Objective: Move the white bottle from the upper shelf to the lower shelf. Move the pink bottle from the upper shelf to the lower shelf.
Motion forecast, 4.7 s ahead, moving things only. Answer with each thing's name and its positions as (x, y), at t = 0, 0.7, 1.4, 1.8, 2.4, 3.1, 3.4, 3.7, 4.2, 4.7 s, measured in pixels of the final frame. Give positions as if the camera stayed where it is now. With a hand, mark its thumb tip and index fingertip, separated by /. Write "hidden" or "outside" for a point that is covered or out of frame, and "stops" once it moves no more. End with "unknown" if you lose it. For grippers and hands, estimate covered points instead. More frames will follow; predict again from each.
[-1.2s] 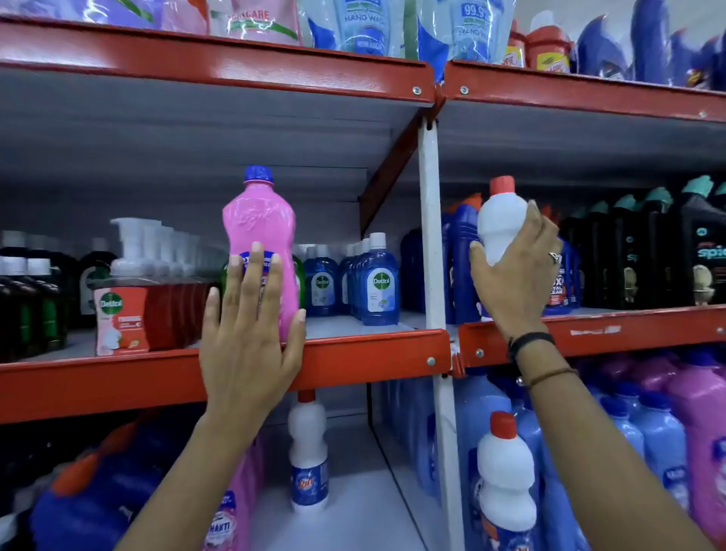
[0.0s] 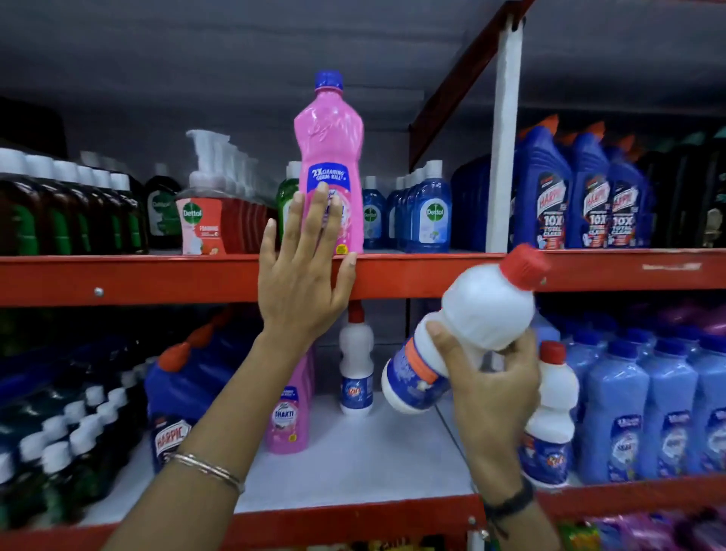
white bottle with red cap: (463, 331) (361, 380) (352, 375) stops
white bottle with red cap: (550, 415) (550, 415) (550, 415) (546, 409) (450, 394) (364, 408) stops
pink bottle with blue cap: (329, 166) (329, 166) (329, 166) (329, 166) (329, 166) (329, 166) (329, 166) (329, 166) (335, 165) (418, 163)
left hand: (345, 250)/(330, 200) (349, 252)/(331, 201) (349, 252)/(331, 203) (348, 254)/(328, 205) (347, 255)/(327, 206) (348, 256)/(329, 208) (337, 258)/(322, 209) (266, 258)/(246, 207) (253, 260)/(229, 210) (245, 264)/(221, 212)
right hand: (441, 329)/(487, 308) (337, 374)/(380, 365) (499, 377)/(507, 368) (521, 407)/(574, 388) (419, 395)/(479, 371) (342, 408)/(386, 380) (346, 395)/(420, 339) (347, 258)/(391, 232) (292, 168)/(367, 167) (353, 176)/(424, 172)

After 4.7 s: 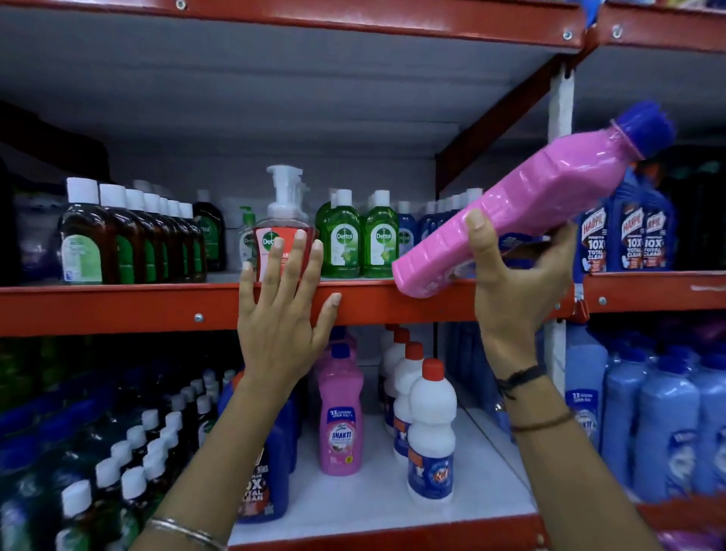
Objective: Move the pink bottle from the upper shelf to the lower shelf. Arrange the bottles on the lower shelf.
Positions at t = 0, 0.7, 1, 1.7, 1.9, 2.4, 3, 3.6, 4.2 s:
pink bottle with blue cap: (531, 201) (353, 430) (346, 432) stops
left hand: (333, 289)/(310, 241) (322, 291)/(304, 244) (322, 290)/(305, 245) (342, 383)/(352, 346) (391, 420)/(397, 403) (380, 441)/(409, 426) (378, 445)/(401, 427) (304, 454)/(325, 423) (224, 484)/(245, 445)
right hand: (478, 213)/(525, 207) (319, 436)/(373, 428) (319, 433)/(370, 428) (456, 448)/(462, 421) (507, 427)/(468, 419) (508, 429)/(435, 435) (504, 434)/(450, 433) (407, 440)/(365, 434) (340, 489)/(321, 454)

